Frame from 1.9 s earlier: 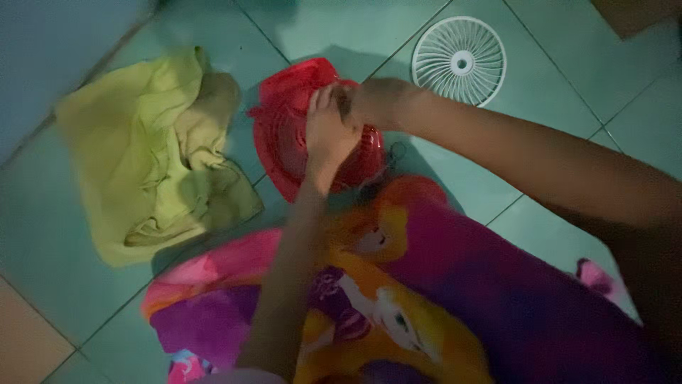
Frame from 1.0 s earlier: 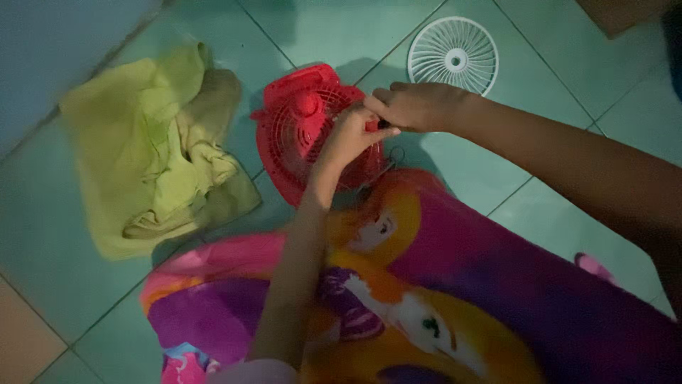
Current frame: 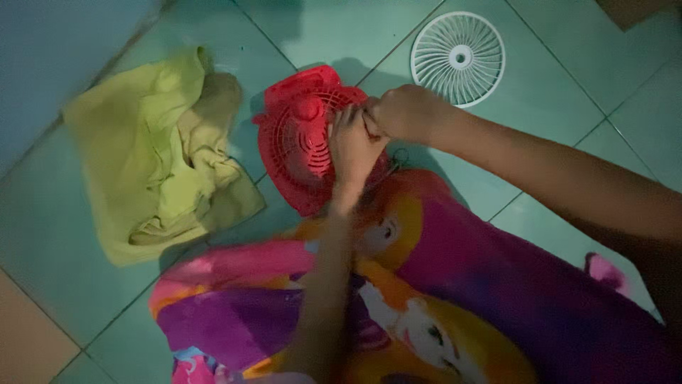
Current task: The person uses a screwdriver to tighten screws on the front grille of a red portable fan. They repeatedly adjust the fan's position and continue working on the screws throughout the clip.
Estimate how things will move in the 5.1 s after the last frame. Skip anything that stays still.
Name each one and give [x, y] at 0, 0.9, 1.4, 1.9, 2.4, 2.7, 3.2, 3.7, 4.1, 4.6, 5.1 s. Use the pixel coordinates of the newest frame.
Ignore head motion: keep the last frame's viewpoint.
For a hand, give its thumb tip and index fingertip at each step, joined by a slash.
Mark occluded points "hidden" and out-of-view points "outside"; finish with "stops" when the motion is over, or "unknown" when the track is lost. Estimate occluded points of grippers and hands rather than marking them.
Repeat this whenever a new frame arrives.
left hand: [393, 130]/[369, 109] [377, 105]/[368, 114] [375, 119]/[369, 97] [373, 113]/[367, 101] [386, 109]/[363, 87] [379, 133]/[373, 101] [400, 120]/[378, 106] [398, 143]/[386, 114] [394, 126]/[378, 110] [390, 112]/[372, 100] [389, 134]/[374, 125]
right hand: [377, 129]/[387, 116] [363, 107]/[388, 98] [374, 122]/[371, 91] [359, 123]/[364, 95] [371, 104]/[383, 95] [373, 128]/[376, 103] [373, 104]/[393, 96] [381, 125]/[391, 108] [383, 129]/[387, 100] [383, 117]/[386, 105] [391, 134]/[378, 116]

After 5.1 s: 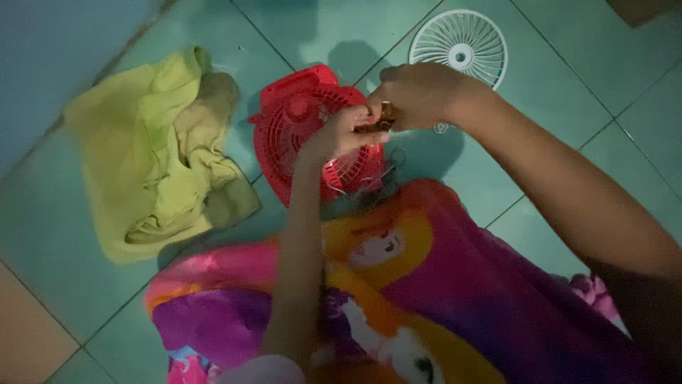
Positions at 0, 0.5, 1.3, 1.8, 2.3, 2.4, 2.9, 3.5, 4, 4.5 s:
black and yellow screwdriver: [385, 114] [382, 110] [381, 110] [384, 116] [373, 108] [370, 112] [375, 110] [369, 108] [381, 105] [377, 98]
left hand: [389, 137]/[374, 127] [388, 125]/[368, 108] [395, 127]/[382, 109] [401, 124]/[377, 106] [380, 125]/[377, 104] [371, 123]/[368, 115] [391, 115]/[377, 111] [377, 124]/[372, 106] [399, 114]/[375, 101] [388, 127]/[381, 107]
right hand: [391, 138]/[378, 118] [377, 119]/[416, 132] [388, 115]/[382, 102] [388, 118]/[411, 115] [372, 117]/[369, 95] [373, 131]/[363, 111] [366, 96]/[397, 100] [370, 118]/[371, 89] [388, 125]/[384, 90] [379, 114]/[403, 108]

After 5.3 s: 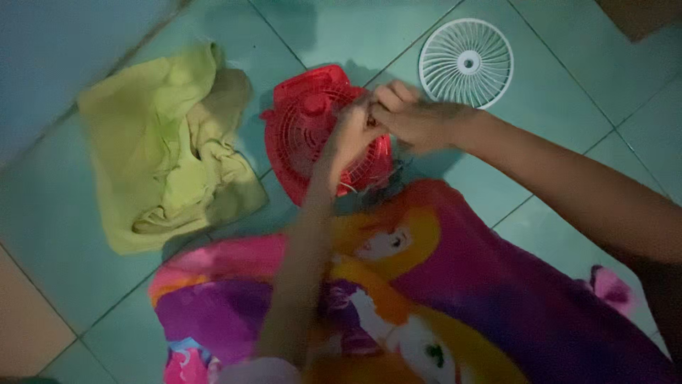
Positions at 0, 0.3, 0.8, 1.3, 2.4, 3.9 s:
black and yellow screwdriver: [378, 114] [392, 121] [380, 110] [384, 117] [379, 116] [422, 86]
left hand: [388, 121]/[380, 108] [402, 127]/[382, 103] [390, 125]/[391, 113] [400, 123]/[380, 105] [381, 133]/[368, 122] [331, 117]/[301, 94]
right hand: [402, 139]/[375, 122] [379, 105]/[411, 99] [389, 114]/[393, 95] [386, 114]/[382, 98] [380, 133]/[369, 117] [406, 87]/[428, 75]

